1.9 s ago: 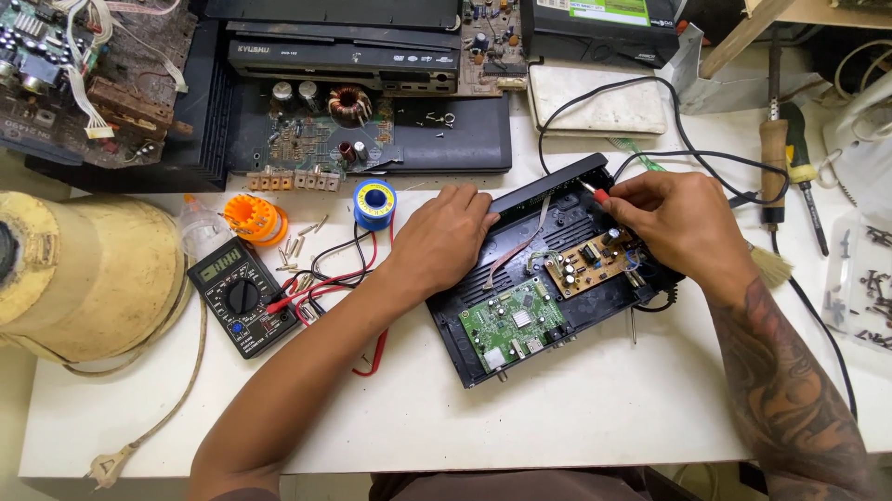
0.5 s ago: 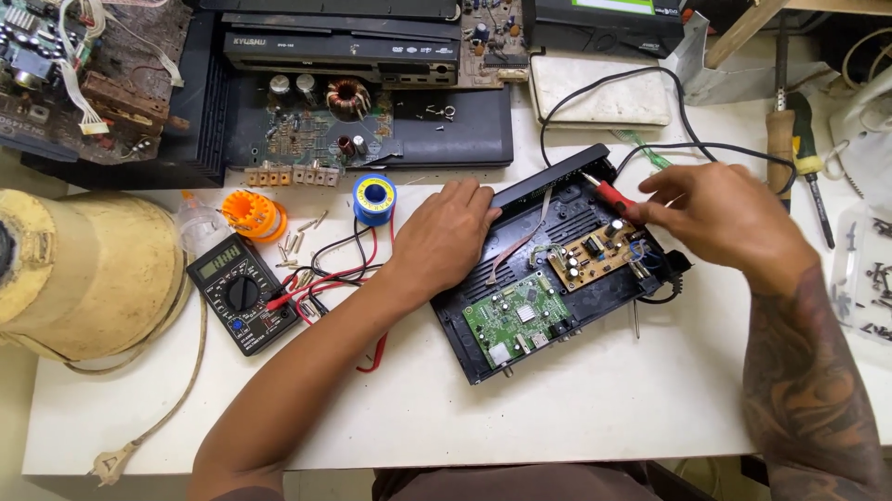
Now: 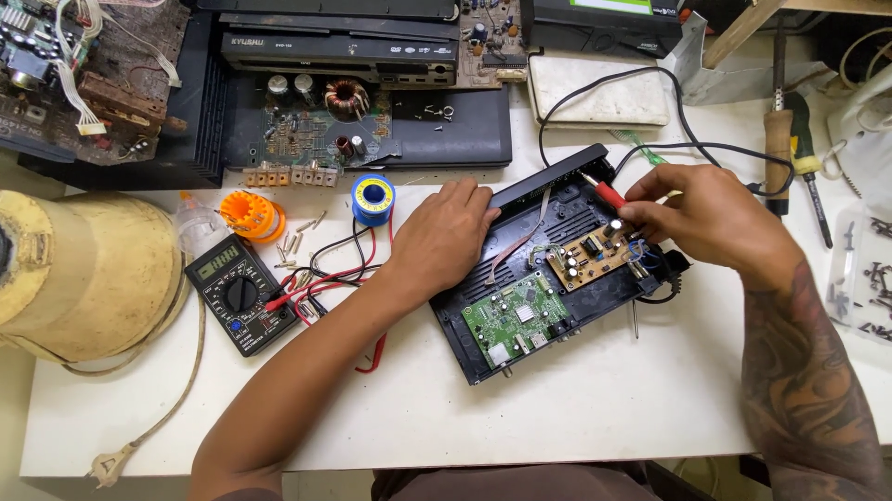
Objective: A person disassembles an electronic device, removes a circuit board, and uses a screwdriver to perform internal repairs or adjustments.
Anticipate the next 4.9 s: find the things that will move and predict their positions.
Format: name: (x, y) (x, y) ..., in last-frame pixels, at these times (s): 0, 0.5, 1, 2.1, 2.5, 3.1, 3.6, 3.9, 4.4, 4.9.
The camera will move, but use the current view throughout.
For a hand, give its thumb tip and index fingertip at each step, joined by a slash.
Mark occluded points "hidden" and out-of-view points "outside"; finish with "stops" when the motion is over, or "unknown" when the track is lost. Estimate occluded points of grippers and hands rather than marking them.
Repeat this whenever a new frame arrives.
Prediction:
red-handled screwdriver: (612, 198) (612, 197) (611, 195) (612, 189) (617, 186) stops
left hand: (497, 213)/(482, 208) (498, 212)/(482, 208) (497, 212)/(481, 208) (577, 192)/(605, 176) (599, 182)/(614, 176) (575, 177)/(619, 148) (581, 175)/(574, 174) (582, 171)/(589, 148) (582, 171)/(588, 152) (584, 166)/(595, 145)
right hand: (621, 215)/(626, 212) (617, 217)/(619, 202) (608, 220)/(629, 199) (628, 185)/(621, 193) (615, 189)/(626, 170) (625, 199)/(624, 180) (631, 200)/(633, 193) (629, 203)/(633, 200) stops

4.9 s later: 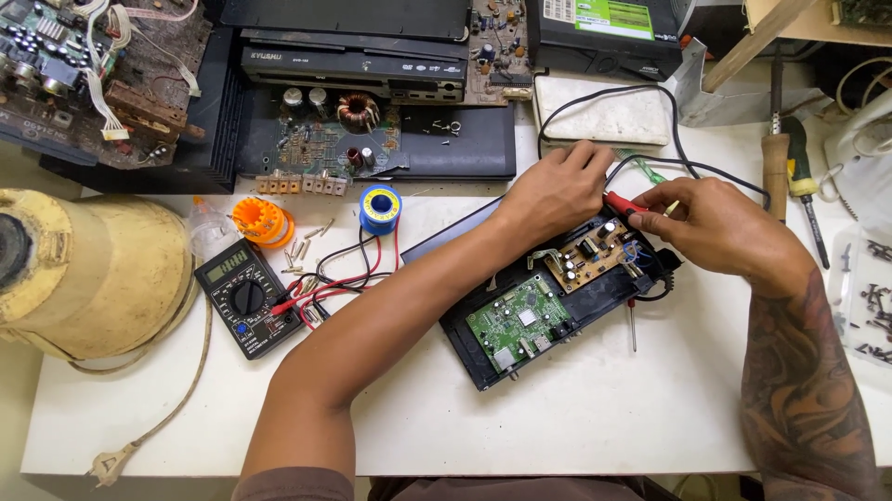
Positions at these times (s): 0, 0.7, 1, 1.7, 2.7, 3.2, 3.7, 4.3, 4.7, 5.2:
red-handled screwdriver: (622, 205) (609, 199) (608, 198) (604, 200) (598, 197) (603, 202) (611, 199) (634, 205) (652, 197) (656, 194)
left hand: (585, 183)/(595, 163) (548, 199)/(564, 159) (551, 198)/(565, 161) (548, 201)/(569, 156) (558, 193)/(584, 171) (591, 178)/(579, 181) (596, 173)/(589, 174) (592, 184)/(589, 176) (604, 177)/(603, 165) (461, 133)/(477, 125)
right hand: (632, 216)/(634, 217) (619, 211)/(615, 207) (618, 211)/(614, 207) (606, 217)/(617, 214) (595, 218)/(600, 194) (593, 218)/(603, 194) (603, 212)/(610, 191) (623, 215)/(634, 203) (644, 208)/(656, 198) (649, 203)/(658, 191)

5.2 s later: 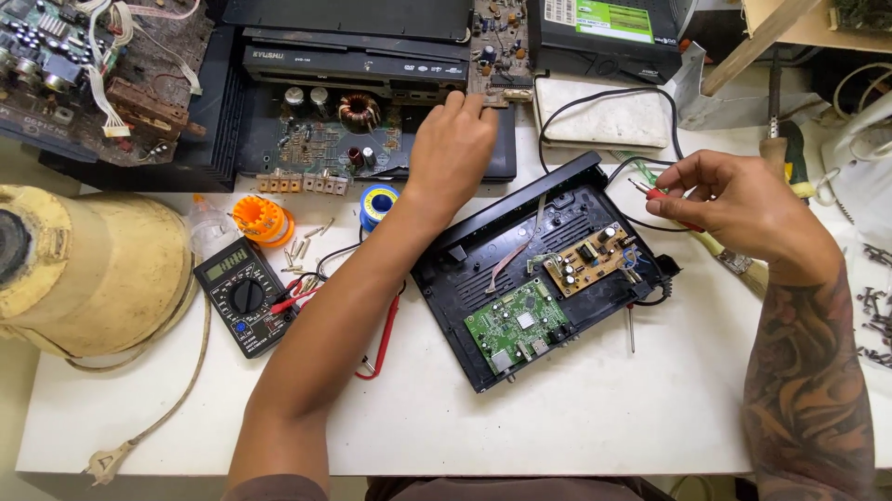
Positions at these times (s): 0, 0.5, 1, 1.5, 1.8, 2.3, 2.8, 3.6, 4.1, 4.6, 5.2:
open black electronic device with circuit boards: (539, 271) (539, 271) (539, 270) (542, 275) (549, 279) (546, 295) (571, 303) stops
red-handled screwdriver: (656, 196) (632, 185) (608, 190) (612, 191) (647, 183) (618, 191) (599, 220) (578, 212) (566, 219) stops
left hand: (463, 134)/(479, 126) (527, 162)/(512, 154) (528, 211)/(529, 180) (526, 206)/(505, 206) (525, 210)/(502, 219) (530, 227)/(508, 231) (535, 248)/(514, 214) (531, 238)/(506, 218) stops
right hand: (650, 205)/(658, 193) (629, 197)/(624, 178) (605, 196)/(603, 168) (606, 195)/(601, 182) (625, 192)/(632, 161) (622, 204)/(633, 190) (594, 238)/(616, 228) (583, 219)/(581, 210) (568, 225)/(570, 217) stops

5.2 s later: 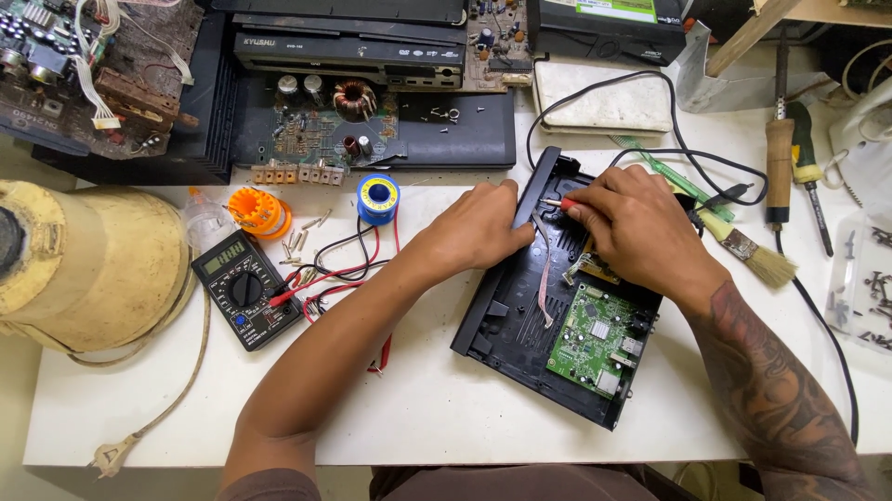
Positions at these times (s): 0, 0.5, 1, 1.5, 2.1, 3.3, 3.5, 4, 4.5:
right hand: (571, 210)/(571, 202) (573, 215)/(573, 202) (570, 214)/(569, 203) (572, 218)/(571, 205) (568, 226)/(570, 210) (570, 219)/(572, 190) (586, 214)/(576, 196) (586, 224)/(589, 208) (582, 219)/(597, 198)

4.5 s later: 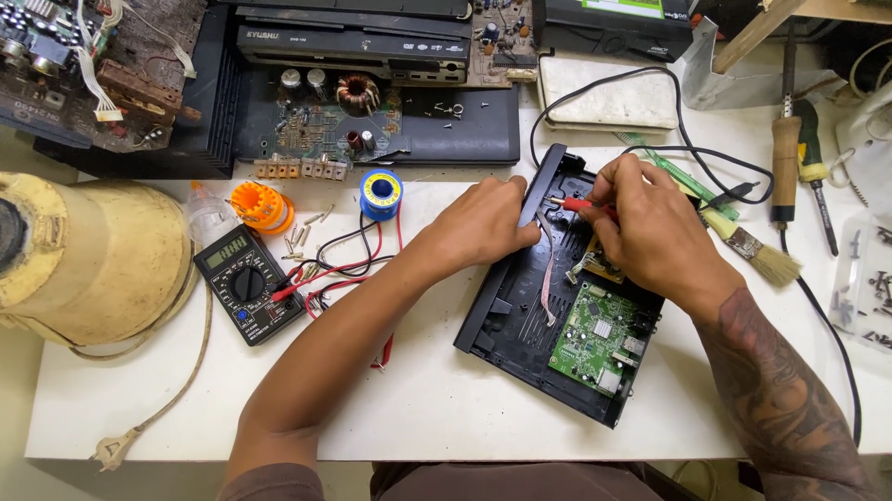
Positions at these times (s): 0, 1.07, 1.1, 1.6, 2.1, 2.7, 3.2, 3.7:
red-handled screwdriver: (578, 206) (574, 206) (574, 206) (586, 208) (585, 205) (592, 188) (573, 194) (573, 195)
left hand: (537, 225)/(511, 209) (556, 224)/(560, 183) (557, 223)/(570, 185) (566, 206)/(568, 195) (568, 210)/(570, 197) (541, 212)/(562, 167) (533, 213)/(558, 171) (534, 212)/(558, 173)
right hand: (585, 215)/(601, 194) (580, 220)/(588, 208) (581, 218)/(589, 206) (578, 224)/(581, 192) (586, 222)/(580, 195) (598, 200)/(586, 180) (574, 204)/(574, 191) (574, 204)/(574, 191)

